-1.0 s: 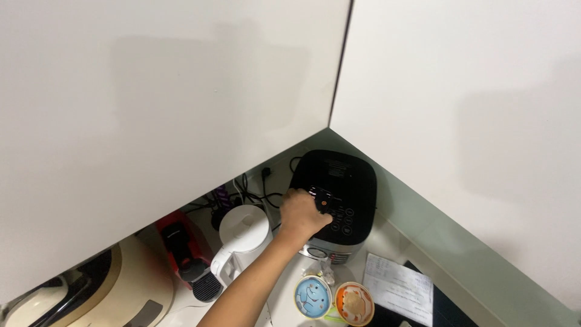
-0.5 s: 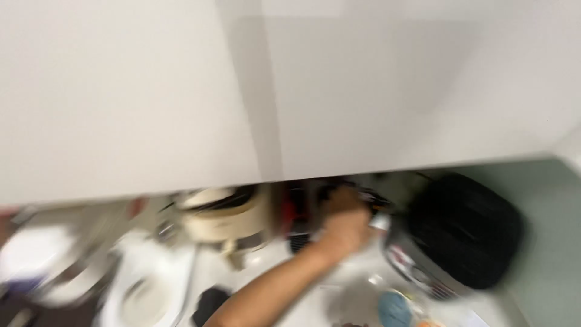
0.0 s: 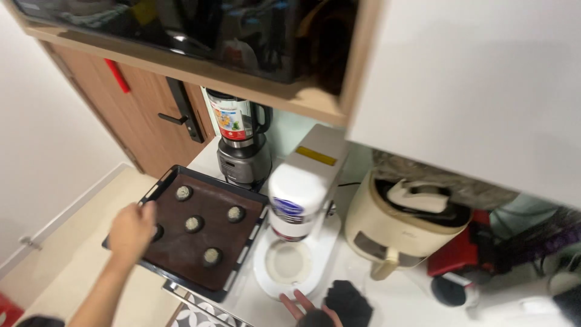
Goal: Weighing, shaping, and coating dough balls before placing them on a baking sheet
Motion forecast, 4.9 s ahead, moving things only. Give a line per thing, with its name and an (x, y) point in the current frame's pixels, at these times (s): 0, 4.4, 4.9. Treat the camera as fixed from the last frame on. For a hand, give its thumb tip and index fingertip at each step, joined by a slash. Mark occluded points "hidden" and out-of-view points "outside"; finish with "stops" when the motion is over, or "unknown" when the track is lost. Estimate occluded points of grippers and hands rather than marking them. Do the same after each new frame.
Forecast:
black baking tray with dough balls: (192, 229) outside outside
left hand: (153, 205)/(148, 224) outside unknown

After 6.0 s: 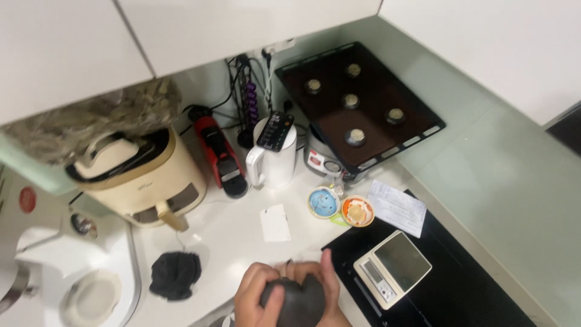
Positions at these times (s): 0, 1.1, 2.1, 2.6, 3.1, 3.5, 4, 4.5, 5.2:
smooth black dough ball: (295, 302) (196, 293) (218, 248) (218, 251) (304, 248) (421, 253) (444, 261) (447, 250) (447, 250)
left hand: (279, 285)/(278, 286) (184, 248)/(193, 273) (191, 229)/(208, 233) (198, 215)/(195, 231) (291, 230)/(281, 213) (421, 275)/(426, 241) (436, 280)/(452, 252) (427, 232)/(422, 217) (435, 229)/(428, 220)
right hand: (329, 251)/(307, 294) (235, 239)/(205, 261) (238, 204)/(228, 231) (244, 210)/(236, 238) (325, 218)/(305, 223) (471, 269)/(458, 247) (482, 294)/(479, 289) (485, 290)/(484, 284) (484, 293)/(484, 286)

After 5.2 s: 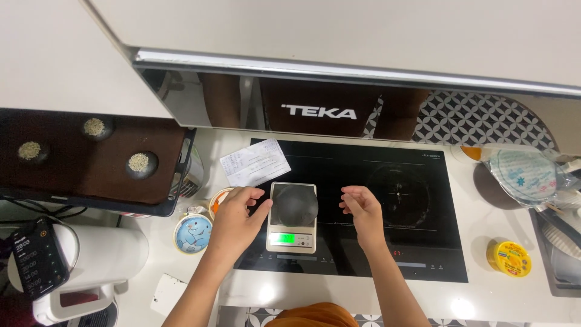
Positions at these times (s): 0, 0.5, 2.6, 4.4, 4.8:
smooth black dough ball: (295, 205) (306, 205) hidden outside hidden
brown baking liner sheet: hidden hidden hidden outside (427, 290)
left hand: (270, 203)/(262, 195) (320, 232)/(308, 178) unknown
right hand: (347, 195)/(343, 189) (306, 234)/(311, 183) outside outside (471, 285)/(464, 284)

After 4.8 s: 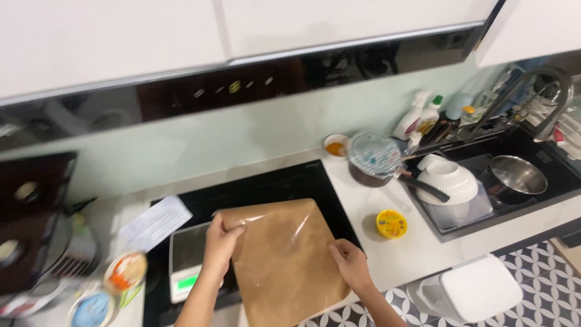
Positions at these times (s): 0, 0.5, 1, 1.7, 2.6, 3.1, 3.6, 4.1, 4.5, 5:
brown baking liner sheet: (283, 262) (305, 209) (308, 201) (300, 191) (299, 193) (302, 196) (302, 201) (300, 199) (219, 210) (219, 210)
left hand: (243, 228)/(237, 219) (274, 189)/(259, 176) (285, 203)/(282, 187) (279, 198)/(276, 181) (277, 242)/(274, 210) (280, 246)/(277, 214) (282, 249)/(276, 220) (283, 255)/(282, 243) (288, 255)/(283, 244) (265, 261)/(261, 265)
right hand: (332, 248)/(331, 250) (346, 214)/(346, 212) (344, 210)/(351, 205) (342, 210)/(345, 199) (341, 219)/(342, 206) (345, 226)/(346, 212) (348, 232)/(349, 216) (327, 231)/(330, 213) (325, 229)/(327, 210) (298, 227)/(298, 212)

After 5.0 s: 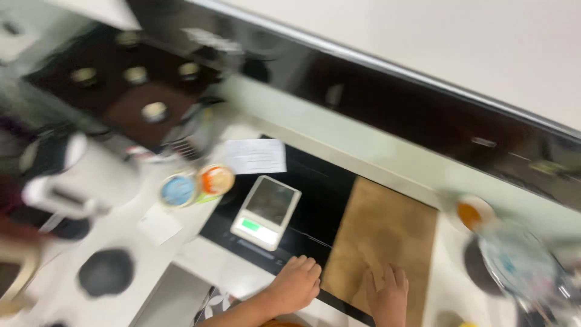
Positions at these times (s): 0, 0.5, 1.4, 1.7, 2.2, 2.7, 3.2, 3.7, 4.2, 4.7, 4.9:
smooth black dough ball: (106, 272) (106, 272) (106, 272) (106, 272) (106, 272) (112, 258) (113, 251) (119, 268) (107, 249) (111, 246) (111, 246)
white dough scraper: (160, 223) (160, 223) (93, 258) (68, 273) (62, 299) (64, 250) (137, 246) (116, 228) (129, 264) (65, 282) (64, 285)
left hand: (317, 280)/(311, 280) (60, 292)/(60, 294) (39, 243)/(44, 235) (15, 258)/(21, 252) (43, 294)/(37, 304) (46, 250)/(36, 235) (110, 248)/(111, 243) (92, 218)/(94, 210) (102, 271)/(104, 265) (54, 273)/(38, 274) (59, 272)/(26, 276)
right hand: (368, 273)/(380, 259) (200, 249)/(198, 246) (61, 240)/(68, 234) (34, 242)/(29, 237) (79, 237)/(89, 251) (88, 249)/(99, 254) (109, 251)/(113, 242) (111, 255)/(116, 243) (104, 261)/(99, 251) (119, 223)/(118, 213) (154, 170)/(158, 170)

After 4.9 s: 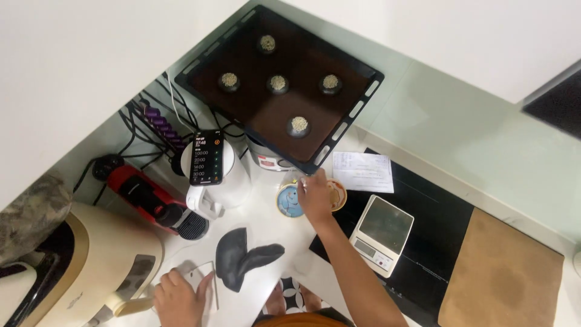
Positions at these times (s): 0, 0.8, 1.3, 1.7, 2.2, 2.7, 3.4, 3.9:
white dough scraper: (202, 284) (208, 274) stops
clear plastic bag of sesame seeds: (300, 180) (324, 212) (330, 198) (325, 200) (323, 199) (325, 197) (338, 211) (345, 202)
orange patterned bowl: (336, 195) (336, 195) (336, 195) (336, 195) (336, 195) (334, 198) (360, 204) (399, 219)
left hand: (212, 276)/(183, 276) (331, 228)/(341, 197) (343, 203)/(338, 195) (331, 200)/(329, 191) (327, 200)/(327, 190) (327, 198)/(324, 189) (340, 211)/(337, 195) (346, 196)/(343, 190)
right hand: (299, 185)/(303, 186) (343, 201)/(343, 201) (357, 196)/(350, 186) (366, 187)/(359, 177) (377, 197)/(371, 189) (346, 216)/(357, 171) (359, 220)/(386, 176) (387, 236)/(424, 199)

